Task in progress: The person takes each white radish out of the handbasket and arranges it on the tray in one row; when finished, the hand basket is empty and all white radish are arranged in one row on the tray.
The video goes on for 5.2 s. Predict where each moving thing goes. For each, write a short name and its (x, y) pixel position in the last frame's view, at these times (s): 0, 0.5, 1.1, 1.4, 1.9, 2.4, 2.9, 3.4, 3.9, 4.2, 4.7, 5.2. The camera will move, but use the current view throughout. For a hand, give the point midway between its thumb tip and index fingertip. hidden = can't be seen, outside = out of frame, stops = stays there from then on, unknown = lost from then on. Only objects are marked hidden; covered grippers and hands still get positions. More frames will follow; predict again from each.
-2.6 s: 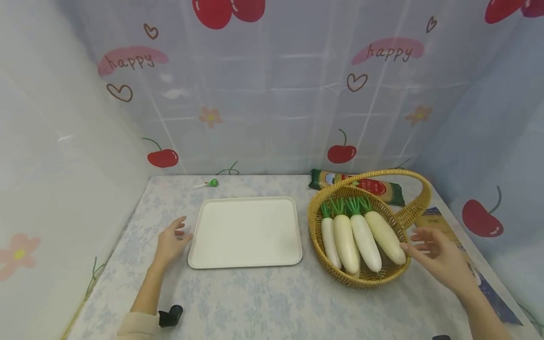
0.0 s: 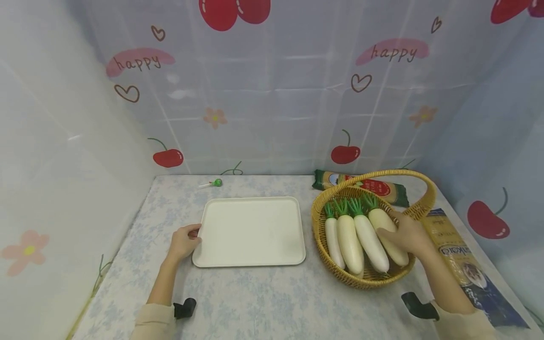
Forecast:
cream-white radish with green leaves: (388, 235) (390, 236) (383, 250) (377, 270) (347, 293) (304, 292) (273, 268) (247, 247) (232, 235) (225, 233) (219, 231) (219, 233)
right hand: (386, 220) (390, 221) (385, 235) (376, 253) (344, 277) (304, 274) (272, 254) (248, 236) (233, 225) (227, 224) (223, 223) (221, 226)

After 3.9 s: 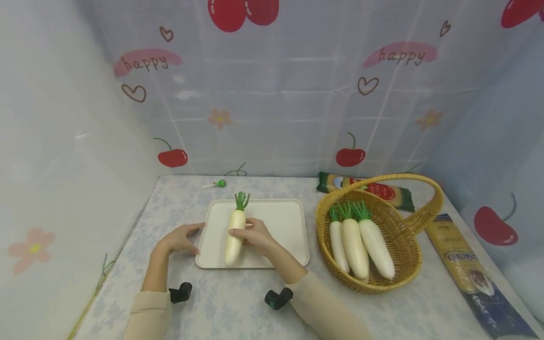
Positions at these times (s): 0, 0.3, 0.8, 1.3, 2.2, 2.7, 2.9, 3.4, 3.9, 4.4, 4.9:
cream-white radish with green leaves: (235, 236) (229, 234) stops
right hand: (237, 227) (230, 225) (226, 224) (224, 227) (230, 226) (241, 230) (245, 233) (268, 243) (321, 250) (361, 221) (372, 217)

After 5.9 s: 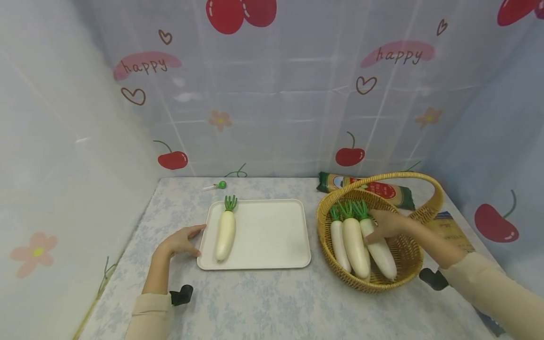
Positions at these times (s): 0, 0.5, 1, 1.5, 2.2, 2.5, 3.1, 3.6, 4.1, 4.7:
white radish with green leaves: (379, 248) (380, 246) (381, 236) (385, 246) (377, 275) (367, 291) (325, 296) (291, 282) (271, 262) (256, 243)
right hand: (370, 227) (373, 231) (375, 220) (380, 224) (371, 249) (357, 262) (318, 269) (286, 258) (269, 242) (257, 227)

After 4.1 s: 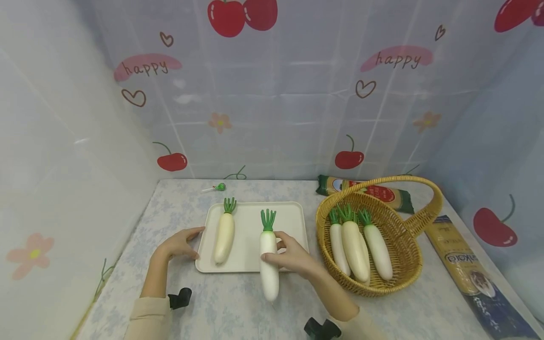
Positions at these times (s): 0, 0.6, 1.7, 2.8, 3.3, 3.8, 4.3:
white radish with green leaves: (269, 264) (254, 246) (243, 239) (235, 244) stops
right hand: (268, 245) (256, 230) (246, 226) (241, 230) (245, 231) (256, 236) (268, 245)

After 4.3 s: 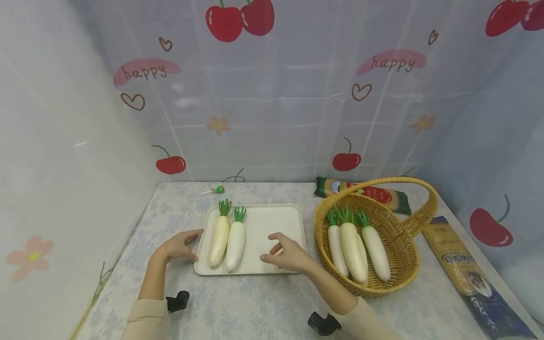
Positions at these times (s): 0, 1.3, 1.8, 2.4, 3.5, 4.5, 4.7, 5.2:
cream-white radish with green leaves: (354, 251) (354, 251) (354, 251) (352, 251) (361, 250) (348, 282) (350, 289) (337, 301)
right hand: (267, 247) (346, 236) (354, 240) (352, 237) (362, 234) (351, 261) (352, 268) (339, 279)

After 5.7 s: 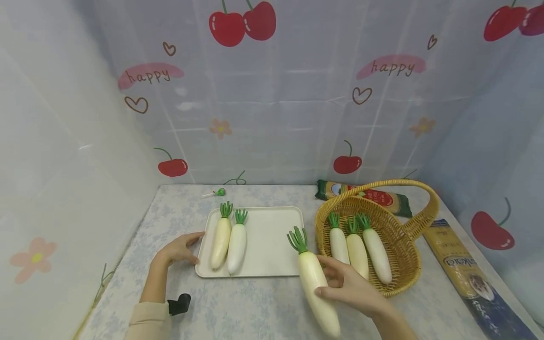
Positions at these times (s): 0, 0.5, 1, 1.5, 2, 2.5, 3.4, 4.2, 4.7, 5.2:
cream-white radish with green leaves: (317, 293) (294, 276) (278, 261) (267, 250) (260, 248) (257, 248) stops
right hand: (318, 271) (295, 259) (280, 246) (271, 237) (264, 235) (262, 235) (258, 234) (262, 236) (269, 239) (285, 245)

